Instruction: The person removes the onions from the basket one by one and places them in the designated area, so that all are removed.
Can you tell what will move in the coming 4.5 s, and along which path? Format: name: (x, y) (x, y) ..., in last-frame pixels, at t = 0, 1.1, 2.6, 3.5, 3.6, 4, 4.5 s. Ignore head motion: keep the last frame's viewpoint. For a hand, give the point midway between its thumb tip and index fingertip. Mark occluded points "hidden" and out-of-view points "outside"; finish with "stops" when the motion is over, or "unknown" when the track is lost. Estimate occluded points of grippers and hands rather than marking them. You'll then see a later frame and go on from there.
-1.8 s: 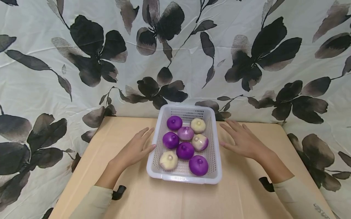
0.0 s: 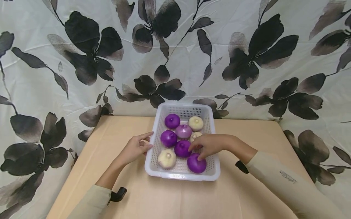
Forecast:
purple onion: (196, 163) (195, 165) (196, 165) (199, 148) (200, 145) (208, 135) (220, 126)
right hand: (194, 157) (193, 164) (192, 169) (196, 150) (197, 148) (205, 137) (218, 126)

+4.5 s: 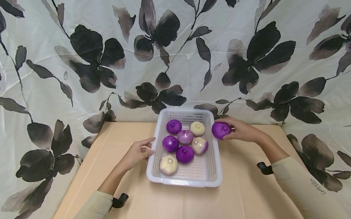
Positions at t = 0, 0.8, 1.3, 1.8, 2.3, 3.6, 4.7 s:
right hand: (219, 130) (227, 126) (224, 128) (224, 128) (224, 128) (226, 121) (192, 133)

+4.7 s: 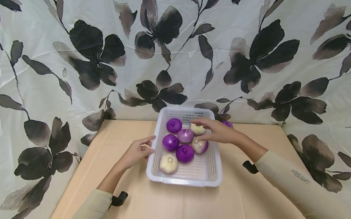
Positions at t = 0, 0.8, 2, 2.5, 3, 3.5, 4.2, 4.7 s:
cream-white onion: (169, 163) (169, 163) (169, 164) (169, 167) (169, 167) (169, 163) (184, 151) (203, 138)
right hand: (193, 131) (169, 157) (166, 164) (166, 169) (165, 170) (165, 166) (181, 153) (200, 138)

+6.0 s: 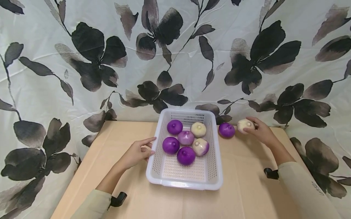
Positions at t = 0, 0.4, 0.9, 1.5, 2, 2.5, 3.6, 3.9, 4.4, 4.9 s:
cream-white onion: (246, 127) (248, 131) (248, 132) (248, 132) (248, 132) stops
right hand: (246, 124) (249, 127) (249, 127) (249, 127) (250, 128) (253, 125) (210, 133) (197, 139) (184, 149) (182, 152)

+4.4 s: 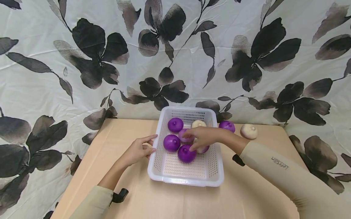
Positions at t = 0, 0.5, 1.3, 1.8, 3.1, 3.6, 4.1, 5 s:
dark purple onion: (186, 153) (186, 153) (187, 156) (187, 158) (188, 149) (203, 137) (225, 129) (268, 121)
right hand: (186, 146) (184, 149) (184, 156) (184, 159) (186, 150) (201, 136) (225, 127) (271, 117)

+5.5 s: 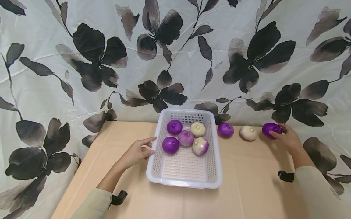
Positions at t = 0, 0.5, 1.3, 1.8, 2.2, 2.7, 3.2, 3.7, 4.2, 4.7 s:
right hand: (277, 127) (278, 131) (277, 130) (277, 129) (278, 128) (280, 121) (267, 114) (239, 115) (215, 122) (197, 132)

